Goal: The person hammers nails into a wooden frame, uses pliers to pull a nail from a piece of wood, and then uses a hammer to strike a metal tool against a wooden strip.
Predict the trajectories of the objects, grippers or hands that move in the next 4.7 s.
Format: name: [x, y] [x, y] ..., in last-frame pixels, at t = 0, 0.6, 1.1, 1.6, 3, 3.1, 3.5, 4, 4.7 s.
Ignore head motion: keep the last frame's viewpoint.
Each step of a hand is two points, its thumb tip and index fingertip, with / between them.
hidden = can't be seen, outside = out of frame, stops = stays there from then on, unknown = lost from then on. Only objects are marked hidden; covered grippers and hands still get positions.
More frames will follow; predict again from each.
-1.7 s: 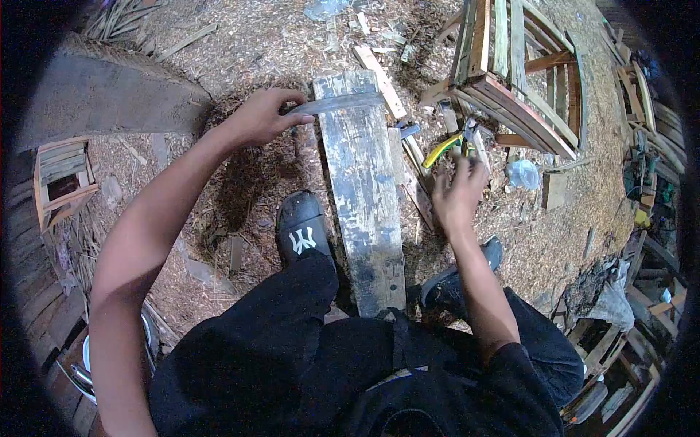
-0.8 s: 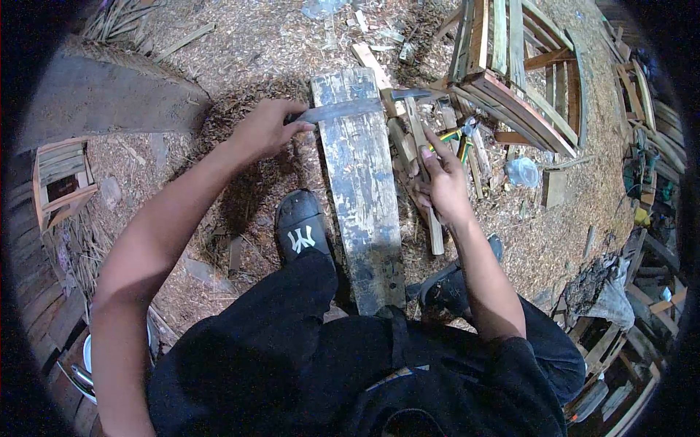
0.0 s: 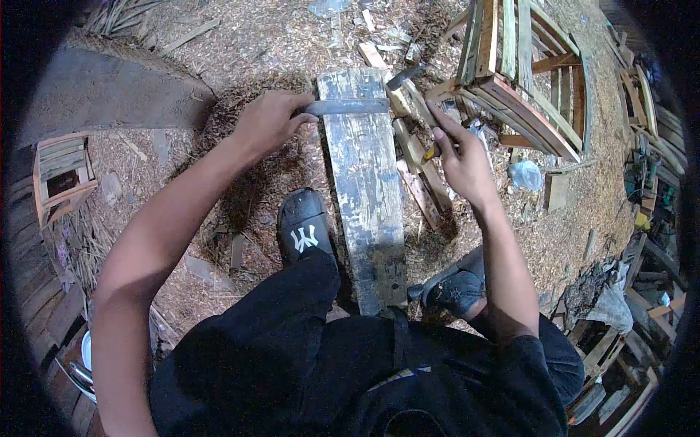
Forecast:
wooden-handled hammer: [441, 127] [435, 132] [437, 130] [448, 148] [442, 128] [442, 133] [447, 126] [443, 127] [428, 138]
right hand: [439, 131]/[432, 107] [453, 163]/[427, 114] [451, 155]/[425, 118] [443, 152]/[437, 128] [443, 135]/[432, 110] [448, 142]/[434, 117] [450, 131]/[440, 103] [450, 143]/[430, 110] [441, 166]/[422, 121]

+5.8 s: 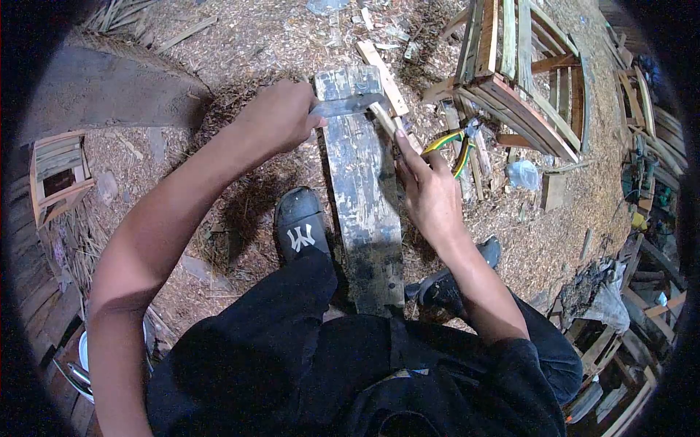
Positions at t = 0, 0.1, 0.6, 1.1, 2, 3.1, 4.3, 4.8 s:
flat gray metal blade tool: [336, 107] [335, 108] [348, 107] [352, 107] stops
wooden-handled hammer: [402, 145] [399, 145] [425, 147] [437, 146] [427, 148] [439, 144] [441, 145] [433, 145]
left hand: [320, 123]/[307, 115] [321, 123]/[305, 117] [321, 121]/[312, 114] [325, 116]/[323, 104] [324, 118]/[324, 104] [335, 117]/[312, 118] [334, 121]/[322, 123] [334, 123]/[325, 124]
right hand: [413, 172]/[403, 135] [410, 175]/[399, 140] [427, 171]/[423, 133] [445, 171]/[437, 129] [448, 180]/[425, 135] [445, 168]/[439, 128] [441, 159]/[440, 129] [439, 146]/[439, 117]

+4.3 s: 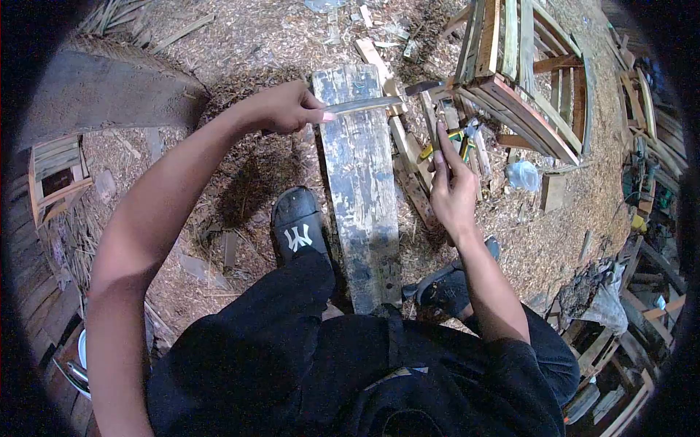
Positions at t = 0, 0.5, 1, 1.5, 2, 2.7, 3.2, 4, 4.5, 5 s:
wooden-handled hammer: [440, 145] [432, 145] [440, 144] [442, 143] [424, 160] [435, 157] [433, 153] [431, 146] [443, 148] [436, 143]
left hand: [331, 120]/[319, 123] [331, 122]/[322, 124] [315, 125]/[311, 111] [314, 126]/[308, 112] [316, 129]/[309, 115] [323, 130]/[313, 130] [324, 129]/[312, 129] [323, 118]/[309, 125] stops
right hand: [439, 160]/[439, 129] [438, 146]/[438, 117] [443, 151]/[439, 123] [443, 149]/[441, 122] [425, 157]/[426, 133] [442, 179]/[439, 144] [436, 175]/[433, 141] [445, 171]/[432, 132] [445, 168]/[439, 135] [445, 168]/[433, 133]

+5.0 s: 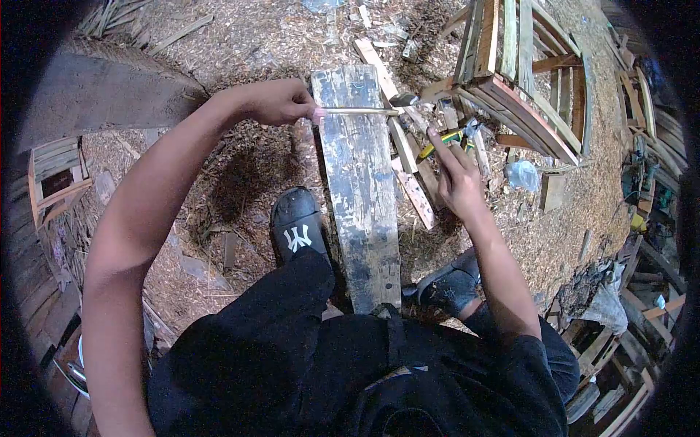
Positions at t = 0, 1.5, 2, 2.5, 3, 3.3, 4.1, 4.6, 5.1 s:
wooden-handled hammer: [435, 143] [448, 150] [440, 152] [440, 151] [434, 151] [436, 149] [431, 154] [436, 143] [429, 146]
left hand: [323, 116]/[308, 123] [324, 124]/[317, 116] [325, 115]/[319, 103] [326, 117]/[315, 106] [327, 121]/[314, 112] [325, 125]/[317, 116] stops
right hand: [444, 168]/[432, 133] [450, 163]/[451, 135] [439, 168]/[441, 139] [441, 165]/[442, 136] [434, 166]/[432, 138] [438, 156]/[438, 127] [434, 171]/[438, 139] [437, 163]/[437, 128] [436, 167]/[430, 134]

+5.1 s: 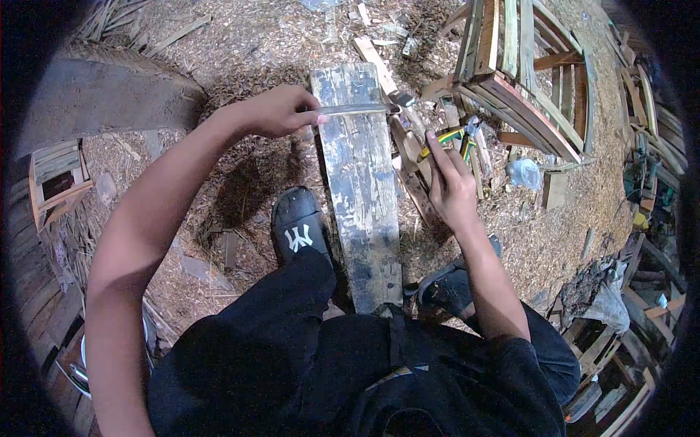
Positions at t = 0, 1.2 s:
flat gray metal blade tool: [353, 109] [372, 105]
left hand: [325, 120]/[313, 117] [347, 100]/[343, 92]

